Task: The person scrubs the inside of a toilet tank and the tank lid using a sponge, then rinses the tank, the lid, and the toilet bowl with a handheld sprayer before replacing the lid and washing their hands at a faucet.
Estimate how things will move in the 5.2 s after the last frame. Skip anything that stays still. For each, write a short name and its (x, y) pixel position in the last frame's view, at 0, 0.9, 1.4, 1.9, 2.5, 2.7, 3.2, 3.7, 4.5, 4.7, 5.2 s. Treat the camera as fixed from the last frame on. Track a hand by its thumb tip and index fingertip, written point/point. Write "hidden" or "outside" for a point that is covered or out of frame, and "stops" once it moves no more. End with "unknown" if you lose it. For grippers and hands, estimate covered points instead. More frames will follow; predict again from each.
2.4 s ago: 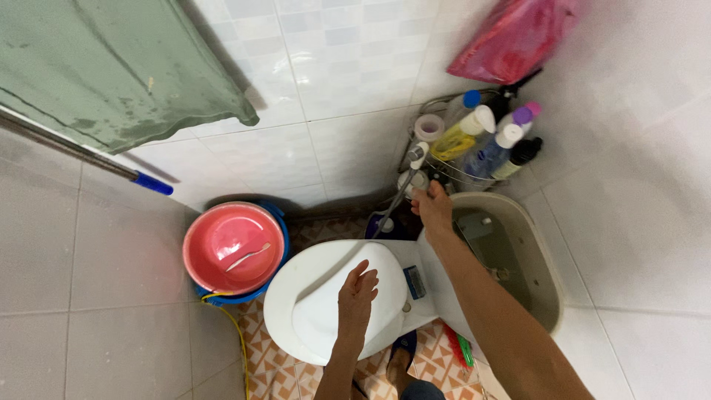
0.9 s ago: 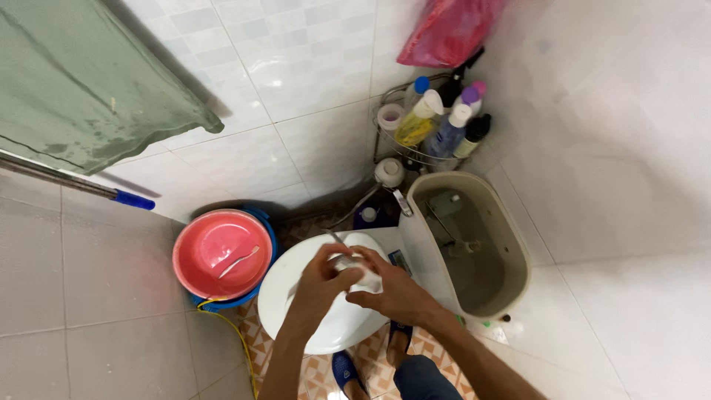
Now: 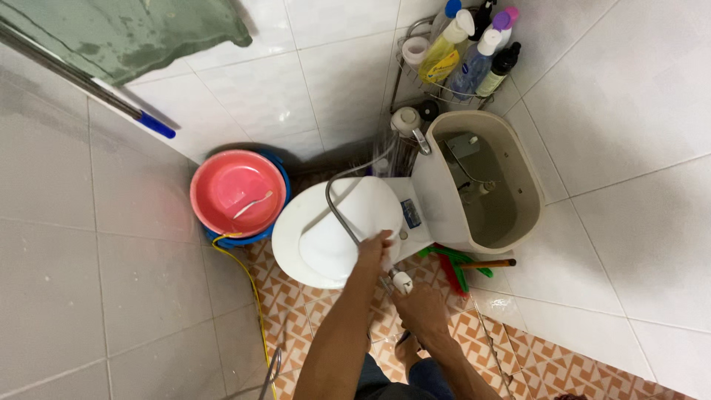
white handheld sprayer with metal hose: (402, 282) (493, 289) (563, 302) (523, 253) (582, 261) (583, 332) (553, 355) (543, 336) (490, 252) (494, 223) (536, 318)
left hand: (385, 228)/(393, 233) (389, 273)/(384, 270) (465, 244)/(460, 237) (466, 219)/(456, 207) (487, 229)/(481, 197) (479, 255)/(479, 222) (485, 268)/(478, 220) (480, 283)/(497, 256) (447, 218)/(462, 186) (441, 190)/(454, 158) (465, 244)/(485, 223)
right hand: (392, 290)/(407, 294) (482, 296)/(492, 316) (547, 301)/(541, 313) (518, 254)/(522, 264) (566, 253)/(565, 274) (561, 316)/(552, 340) (525, 345)/(519, 357) (529, 331)/(528, 345) (478, 249)/(481, 257) (488, 220)/(489, 233) (514, 321)/(512, 335)

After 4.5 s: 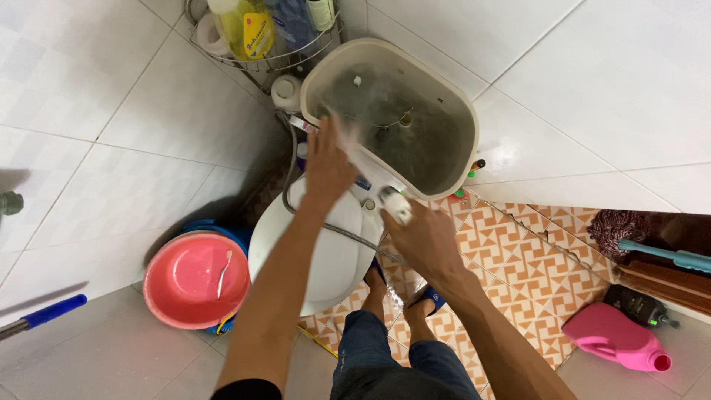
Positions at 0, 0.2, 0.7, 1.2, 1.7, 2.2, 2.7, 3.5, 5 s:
white handheld sprayer with metal hose: (397, 206) (383, 168) (485, 238) (456, 241) (444, 251) (379, 206) (298, 279) (402, 279) (396, 311)
left hand: (357, 171)/(348, 128) (333, 147)/(317, 105) (390, 185)/(393, 151) (393, 207)/(386, 193) (382, 198)/(385, 192) (325, 239)/(317, 234) (315, 287)/(306, 298) (347, 299)/(355, 287) (311, 296)/(328, 291)
right hand: (382, 213)/(395, 212) (371, 175)/(387, 182) (469, 246)/(479, 256) (447, 250)/(471, 251) (437, 264)/(448, 256) (370, 217)/(391, 219) (297, 290)/(314, 278) (405, 291)/(406, 277) (388, 322)/(396, 321)

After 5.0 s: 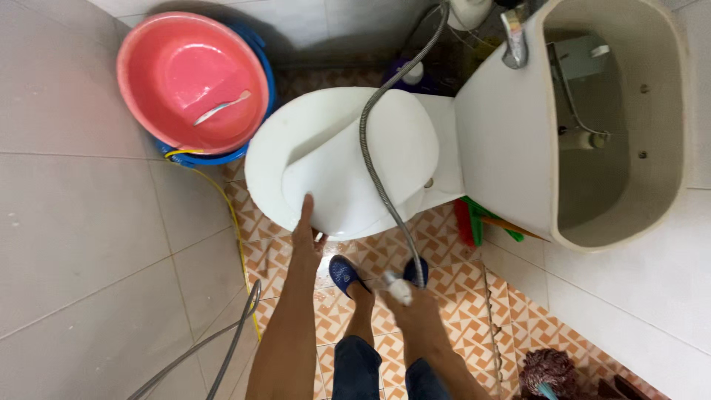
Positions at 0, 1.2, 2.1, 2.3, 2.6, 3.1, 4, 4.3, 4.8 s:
white handheld sprayer with metal hose: (398, 289) (441, 252) (493, 97) hidden outside outside outside stops
white ceramic toilet tank lid: (361, 164) (371, 146) (353, 155) (352, 154) (352, 157) (356, 158) (362, 157) stops
left hand: (309, 200)/(316, 209) (307, 189)/(332, 199) (303, 173)/(308, 192) (305, 178)/(319, 199) (305, 186)/(314, 205) (313, 193)/(311, 206) (309, 197)/(288, 197) (308, 180)/(301, 174) (294, 186)/(276, 180)
right hand: (385, 294)/(386, 297) (424, 249)/(426, 255) (499, 144)/(534, 108) unknown

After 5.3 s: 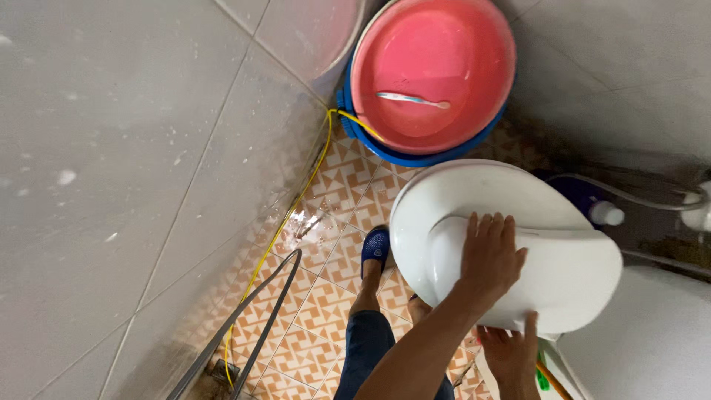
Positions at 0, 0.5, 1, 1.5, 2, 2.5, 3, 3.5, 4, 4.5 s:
white ceramic toilet tank lid: (524, 276) (521, 283) outside outside outside outside outside outside outside outside
left hand: (524, 250)/(506, 219) (534, 264)/(497, 237) (607, 388)/(551, 361) outside outside outside outside outside outside outside
right hand: (535, 318)/(498, 308) (549, 323)/(515, 322) outside outside outside outside outside outside outside outside

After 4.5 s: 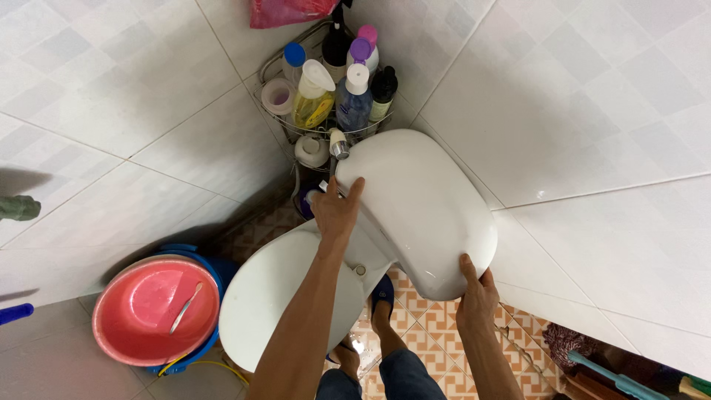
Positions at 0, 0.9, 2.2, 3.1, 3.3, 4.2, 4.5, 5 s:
white handheld sprayer with metal hose: (338, 143) (338, 143) (338, 143) (302, 180) (323, 245) (529, 388) (551, 312) (503, 298)
white ceramic toilet tank lid: (418, 211) (420, 207) (421, 207) (431, 205) stops
left hand: (364, 182)/(334, 180) (360, 177)/(349, 177) (358, 169)/(346, 172) (311, 183)/(302, 178) (328, 266)/(319, 236) outside (475, 331)/(452, 298) (451, 256)/(442, 238)
right hand: (465, 262)/(472, 260) (469, 252)/(474, 248) (471, 249)/(470, 256) (472, 250)/(477, 251) (376, 290)/(372, 229) (515, 396)/(514, 381) (547, 334)/(558, 334) (511, 319)/(521, 310)

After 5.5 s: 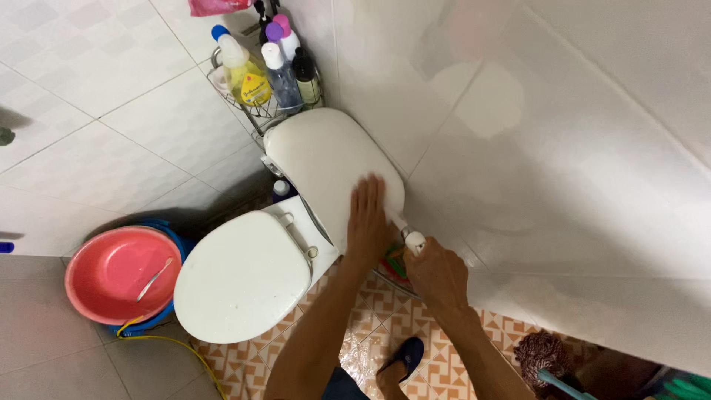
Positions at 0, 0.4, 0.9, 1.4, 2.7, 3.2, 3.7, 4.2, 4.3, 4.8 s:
white handheld sprayer with metal hose: (414, 241) (425, 229) (374, 156) (290, 204) (387, 314) (347, 288) (323, 277) (328, 280) (325, 289) (330, 300)
left hand: (403, 219)/(381, 183) (404, 204)/(392, 163) (338, 132)/(321, 110) (304, 171)/(298, 172) (327, 225)/(328, 225) (305, 206)/(311, 209) (298, 194)/(309, 196) (310, 218)/(321, 219) (305, 208)/(316, 208) (312, 259)/(306, 250)
right hand: (407, 251)/(423, 260) (416, 233)/(431, 248) (366, 167)/(381, 175) (287, 214)/(302, 214) (376, 321)/(387, 321) (332, 291)/(350, 288) (308, 281)/(331, 281) (313, 286)/(337, 287) (311, 292)/(335, 284) (315, 305)/(335, 308)

